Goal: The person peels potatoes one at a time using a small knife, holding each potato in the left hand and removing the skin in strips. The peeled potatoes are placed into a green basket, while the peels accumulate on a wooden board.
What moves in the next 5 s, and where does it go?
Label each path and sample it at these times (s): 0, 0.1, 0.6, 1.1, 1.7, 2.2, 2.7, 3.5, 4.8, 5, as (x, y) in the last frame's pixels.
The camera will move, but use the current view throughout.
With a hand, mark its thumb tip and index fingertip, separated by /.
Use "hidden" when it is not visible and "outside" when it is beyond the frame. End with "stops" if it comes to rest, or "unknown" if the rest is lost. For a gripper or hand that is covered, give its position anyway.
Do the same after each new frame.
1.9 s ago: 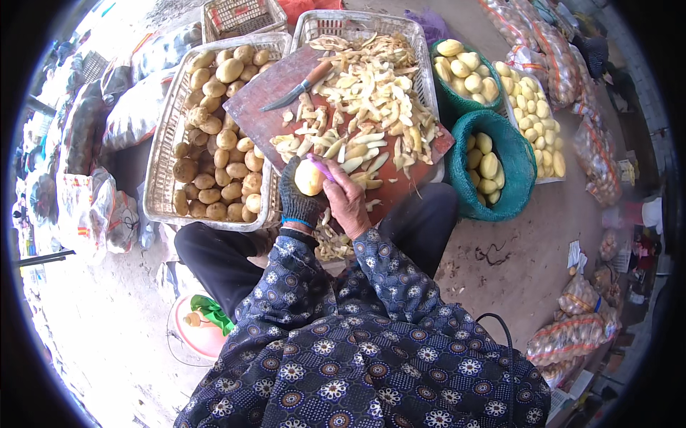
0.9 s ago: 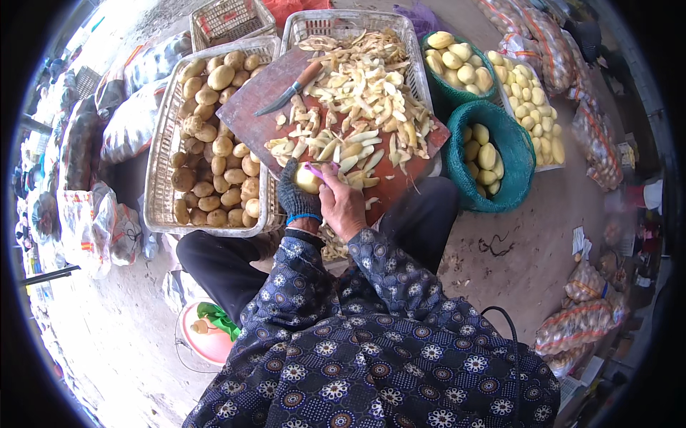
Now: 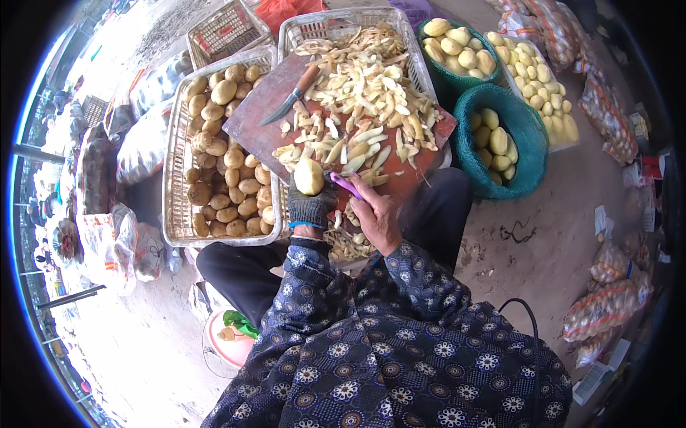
purple vegetable peeler: (345, 184) (338, 178) (337, 207) (332, 190) (386, 186) (399, 182) (403, 181) (358, 89) (340, 155) (354, 184)
round medium potato: (309, 177) (309, 178) (305, 181) (316, 186) (387, 108) hidden hidden hidden hidden hidden
pile of potato peels: (367, 98) (367, 98) (367, 98) (367, 98) (367, 98) (367, 98) (367, 98) (364, 67) stops
left hand: (292, 167)/(304, 156) (293, 166)/(305, 156) (302, 175)/(313, 167) (304, 166)/(313, 160) (383, 99)/(385, 89) (228, 196)/(235, 197) (285, 209)/(273, 202) (274, 220)/(269, 223) (320, 148)/(333, 146) (319, 145)/(333, 147)
right hand: (356, 200)/(353, 177) (345, 196)/(343, 172) (346, 223)/(337, 198) (348, 208)/(344, 178) (387, 202)/(389, 182) (399, 198)/(405, 178) (401, 198)/(407, 177) (373, 100)/(355, 93) (349, 165)/(349, 149) (357, 192)/(357, 172)

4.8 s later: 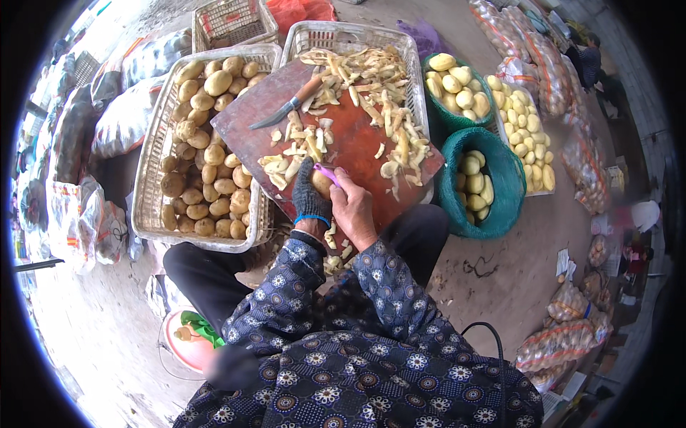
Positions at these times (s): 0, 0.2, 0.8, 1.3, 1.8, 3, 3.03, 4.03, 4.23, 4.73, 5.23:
purple vegetable peeler: (328, 174) (337, 206) (334, 178) (342, 180) (330, 208) (328, 180) (328, 183) (326, 200) (333, 223) (324, 184) (337, 189)
small oval potato: (322, 182) (325, 178) (321, 187) (314, 184) (316, 183) (314, 186) (313, 186) (316, 188) (311, 191) (314, 193) (308, 190)
left hand: (307, 162)/(319, 163) (307, 159)/(319, 163) (307, 163)/(316, 165) (294, 168)/(312, 168) (304, 163)/(315, 167) (308, 175)/(318, 169) (296, 167)/(314, 166) (303, 167)/(320, 174) (291, 169)/(312, 175) (301, 170)/(310, 169) (315, 185)/(309, 172)
right hand: (335, 186)/(338, 170) (339, 215)/(342, 195) (342, 188)/(343, 175) (349, 196)/(347, 180) (337, 224)/(338, 205) (333, 199)/(335, 180) (330, 199)/(334, 181) (332, 215)/(333, 197) (341, 235)/(335, 220) (331, 194)/(331, 179) (346, 203)/(344, 186)

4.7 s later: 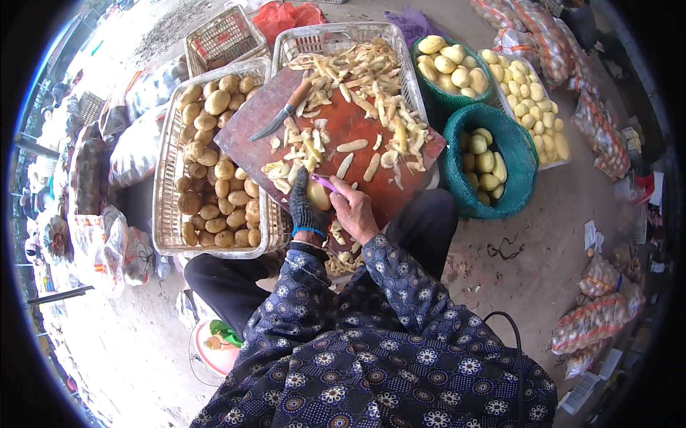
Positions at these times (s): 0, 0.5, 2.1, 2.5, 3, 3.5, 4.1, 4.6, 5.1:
purple vegetable peeler: (326, 183) (338, 186) (344, 196) (321, 188) (319, 187) (336, 201) (332, 222) (325, 199) (331, 205)
small oval potato: (318, 194) (312, 191) (306, 188) (314, 196) (313, 196) (305, 195) (305, 192) stops
left hand: (302, 173)/(312, 171) (317, 185)/(312, 174) (327, 188)/(318, 182) (306, 180)/(313, 170) (296, 172)/(313, 172) (308, 188)/(301, 173) (288, 174)/(307, 169) (323, 189)/(317, 178) (320, 183)/(313, 169)
right hand: (333, 192)/(333, 178) (349, 199)/(346, 182) (350, 213)/(346, 197) (331, 200)/(331, 183) (329, 199)/(327, 183) (347, 214)/(343, 199) (341, 229)/(338, 213) (331, 215)/(332, 197) (337, 223)/(335, 204)

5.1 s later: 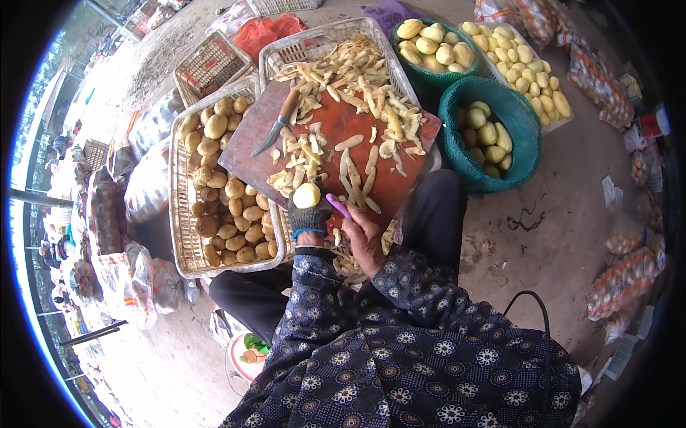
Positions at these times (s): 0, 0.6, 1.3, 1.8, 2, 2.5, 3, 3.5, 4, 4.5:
purple vegetable peeler: (338, 204) (339, 157) (342, 187) (347, 218) (333, 196) (330, 191) (342, 190) (330, 186) (338, 191) (342, 191)
small oval potato: (307, 196) (334, 181) (320, 194) (324, 193) (327, 192) (329, 191) (330, 191) (326, 200) stops
left hand: (324, 185)/(316, 173) (343, 189)/(333, 172) (306, 176)/(325, 176) (299, 180)/(322, 174) (305, 177)/(321, 175) (306, 175)/(321, 172) (316, 180)/(325, 173) (330, 190)/(324, 180) (328, 185)/(323, 180) (309, 184)/(320, 179)
right hand: (346, 221)/(342, 202) (346, 169)/(341, 158) (350, 197)/(346, 181) (358, 225)/(351, 208) (346, 207)/(342, 188) (342, 206)/(339, 189) (348, 203)/(350, 182) (334, 197)/(331, 179) (346, 201)/(346, 187) (347, 206)/(347, 188)

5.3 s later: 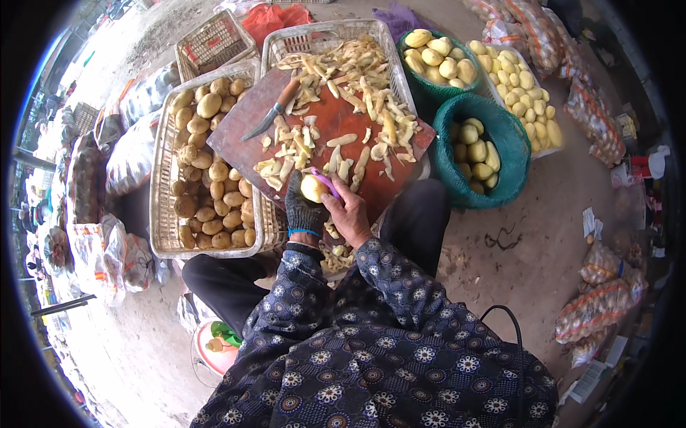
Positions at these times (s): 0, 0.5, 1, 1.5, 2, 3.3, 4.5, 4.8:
purple vegetable peeler: (325, 182) (320, 216) (331, 216) (349, 213) (352, 196) (354, 196) (354, 197) (338, 190)
small oval potato: (315, 188) (312, 189) (314, 190) (314, 190) (318, 169) hidden hidden hidden
large potato: hidden hidden hidden hidden hidden hidden (200, 188) (230, 196)
left hand: (296, 176)/(307, 169) (293, 177)/(304, 174) (300, 170)/(311, 169) (301, 170)/(311, 170) (311, 143)/(320, 147) (196, 200)/(188, 215) (188, 186)/(193, 183) (237, 199)/(214, 191)
right hand: (324, 195)/(329, 175) (328, 223)/(331, 203) (341, 227)/(341, 207) (351, 229)/(350, 208) (357, 202)/(361, 185) (357, 211)/(357, 190) (352, 216)/(351, 194) (341, 207)/(337, 183)

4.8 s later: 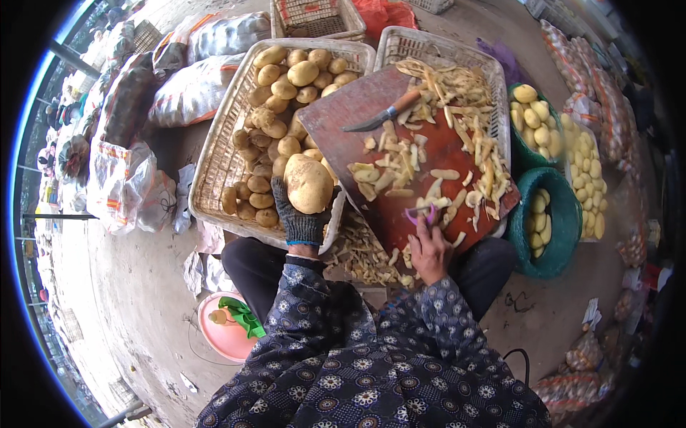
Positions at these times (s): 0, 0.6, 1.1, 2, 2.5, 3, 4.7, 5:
purple vegetable peeler: (421, 217) (421, 254) (475, 162) (423, 196) (415, 193) (411, 189) (409, 195) (413, 236)
large potato: (308, 184) (405, 210) (441, 221) (404, 214) (399, 212) (398, 214) (389, 215) (392, 207)
left hand: (318, 191)/(288, 170) (395, 213)/(390, 190) (398, 187)/(429, 196) (378, 198)/(403, 192) (373, 196)/(398, 189) (393, 201)/(397, 182) (372, 198)/(387, 189) (376, 192)/(389, 184)
right hand: (417, 235)/(424, 211) (435, 230)/(423, 224) (469, 179)/(472, 156) (427, 211)/(425, 193) (421, 206)/(422, 190) (420, 199)/(419, 185) (418, 206)/(416, 191) (415, 254)/(421, 234)

